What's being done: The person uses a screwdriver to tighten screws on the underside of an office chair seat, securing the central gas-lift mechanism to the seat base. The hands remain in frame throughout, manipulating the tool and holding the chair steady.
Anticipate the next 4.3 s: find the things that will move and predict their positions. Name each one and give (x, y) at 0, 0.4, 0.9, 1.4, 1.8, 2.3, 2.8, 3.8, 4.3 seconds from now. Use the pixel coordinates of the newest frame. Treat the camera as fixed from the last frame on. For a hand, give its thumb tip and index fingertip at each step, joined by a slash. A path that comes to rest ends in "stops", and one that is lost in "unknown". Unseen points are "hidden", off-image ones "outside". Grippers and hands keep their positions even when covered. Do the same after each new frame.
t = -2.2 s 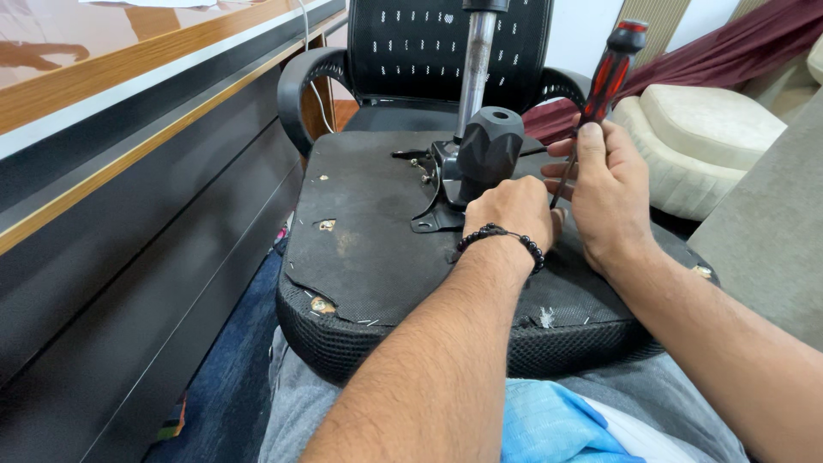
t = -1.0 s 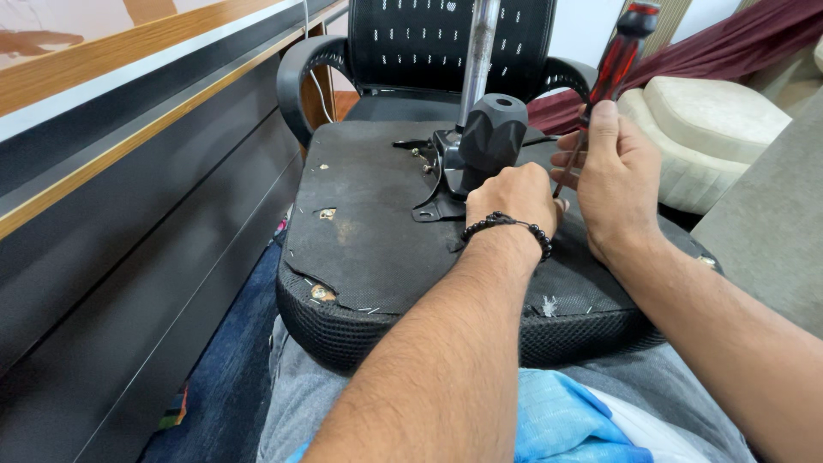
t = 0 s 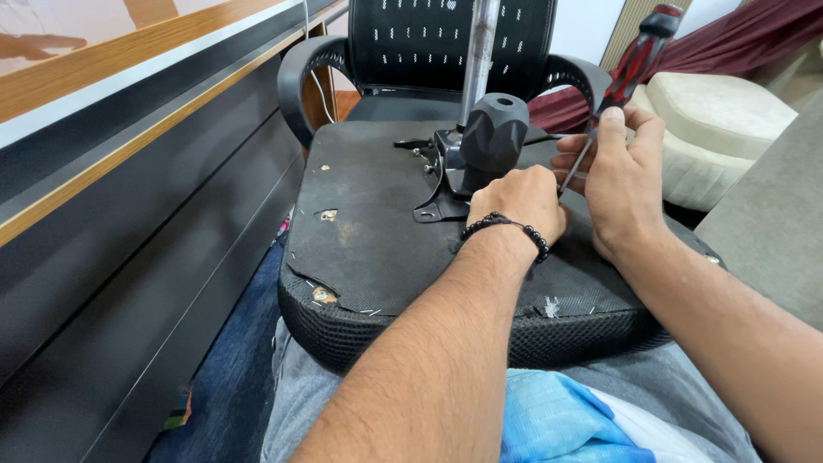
red and black screwdriver: (613, 102) (601, 99) (615, 99) (618, 98) (628, 106) (618, 99) (608, 97) (593, 101) (612, 100)
right hand: (610, 112)/(609, 111) (594, 115)/(576, 119) (590, 112)/(595, 115) (608, 111)/(603, 113) (610, 113)/(611, 112) (605, 111)/(594, 108) (612, 113)/(608, 111) (569, 117)/(596, 105) (587, 113)/(582, 104)

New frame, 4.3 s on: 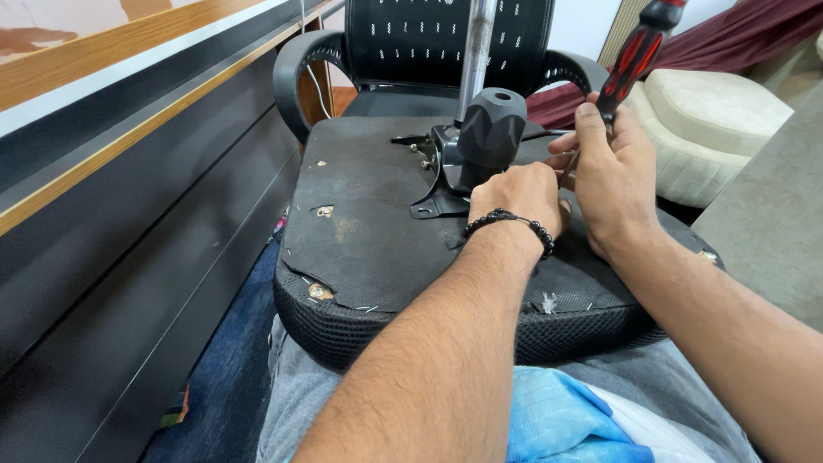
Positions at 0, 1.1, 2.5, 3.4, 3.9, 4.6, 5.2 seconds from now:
right hand: (586, 109)/(581, 100) (599, 107)/(585, 103) (602, 107)/(606, 104) (588, 112)/(589, 103) (612, 106)/(603, 103) (600, 106)/(600, 105) (590, 108)/(595, 102)

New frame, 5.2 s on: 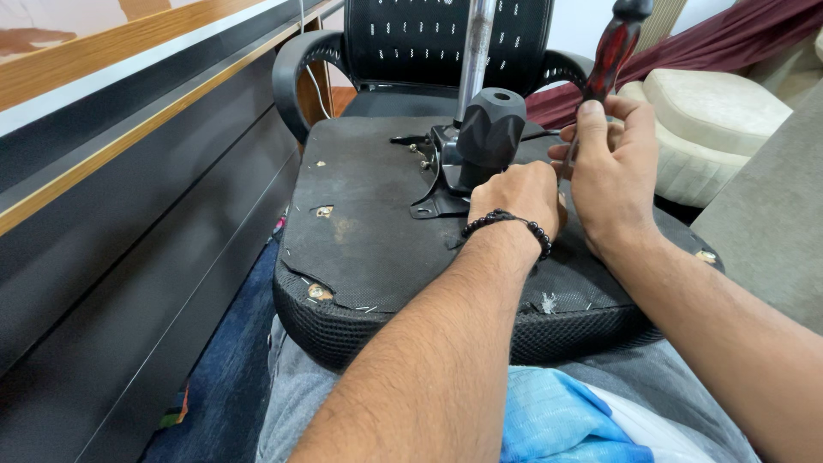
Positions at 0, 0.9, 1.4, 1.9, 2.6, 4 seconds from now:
red and black screwdriver: (595, 93) (612, 89) (599, 92) (578, 91) (602, 91) (601, 92)

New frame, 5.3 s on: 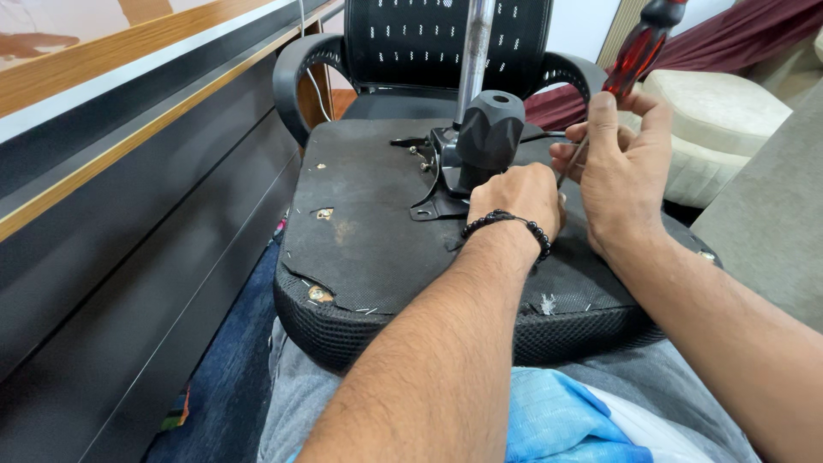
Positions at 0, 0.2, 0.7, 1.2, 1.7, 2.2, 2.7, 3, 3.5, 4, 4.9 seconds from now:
right hand: (602, 101)/(613, 100) (622, 99)/(593, 107) (599, 109)/(601, 99) (586, 106)/(604, 108) (589, 103)/(599, 106) (609, 106)/(603, 103) (605, 101)/(594, 108) (594, 107)/(616, 100) (599, 107)/(615, 100) (585, 109)/(595, 97) (592, 111)/(601, 92)

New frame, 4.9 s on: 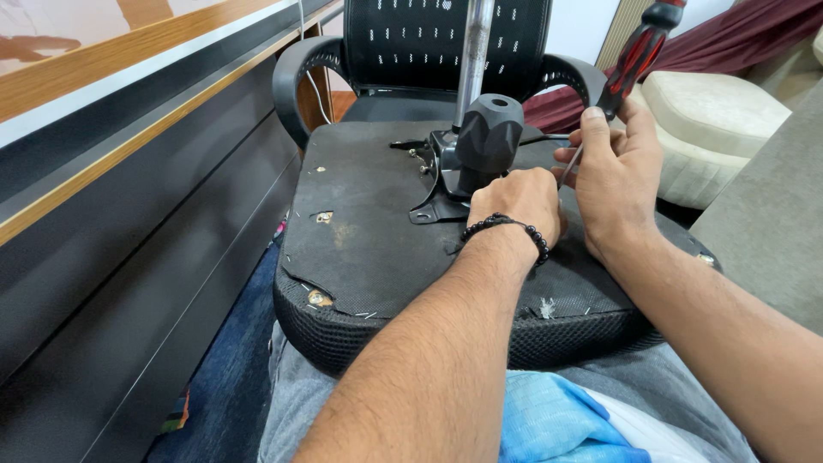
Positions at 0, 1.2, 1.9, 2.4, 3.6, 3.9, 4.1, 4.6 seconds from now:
red and black screwdriver: (613, 98) (610, 100) (602, 96) (599, 95) (604, 97) (607, 96) (594, 98) (612, 94)
left hand: (551, 216)/(542, 206) (554, 205)/(541, 198) (552, 208)/(543, 200) (553, 198)/(541, 196) (557, 205)/(543, 197) (559, 205)/(541, 198) (562, 200)/(541, 198) (551, 209)/(539, 201)
right hand: (591, 114)/(600, 95) (584, 113)/(602, 102) (604, 111)/(595, 99) (598, 111)/(585, 101) (581, 111)/(595, 106) (599, 112)/(602, 116) (609, 106)/(577, 118) (602, 105)/(587, 102)

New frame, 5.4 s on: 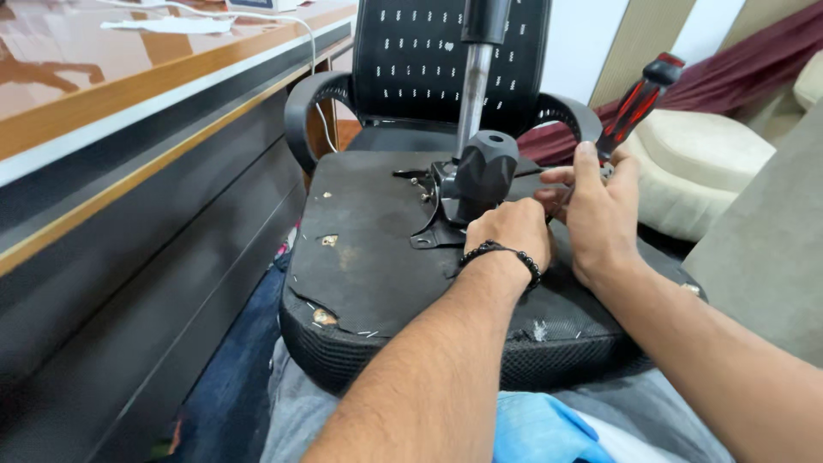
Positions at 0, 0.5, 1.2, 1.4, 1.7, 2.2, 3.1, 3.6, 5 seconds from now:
red and black screwdriver: (611, 139) (603, 142) (600, 134) (597, 133) (569, 130) (564, 126) (591, 131) (589, 132) (568, 133)
left hand: (538, 230)/(535, 226) (531, 230)/(532, 231) (542, 242)/(534, 235) (537, 242)/(535, 235) (532, 237)/(534, 229) (539, 227)/(537, 232) (545, 245)/(536, 231) (545, 235)/(533, 232) (542, 230)/(529, 224)
right hand: (588, 147)/(592, 145) (583, 148)/(574, 157) (602, 144)/(585, 152) (587, 144)/(595, 147) (576, 143)/(580, 148) (553, 145)/(552, 134) (579, 141)/(574, 143) (578, 147)/(591, 138) (551, 165)/(543, 168)

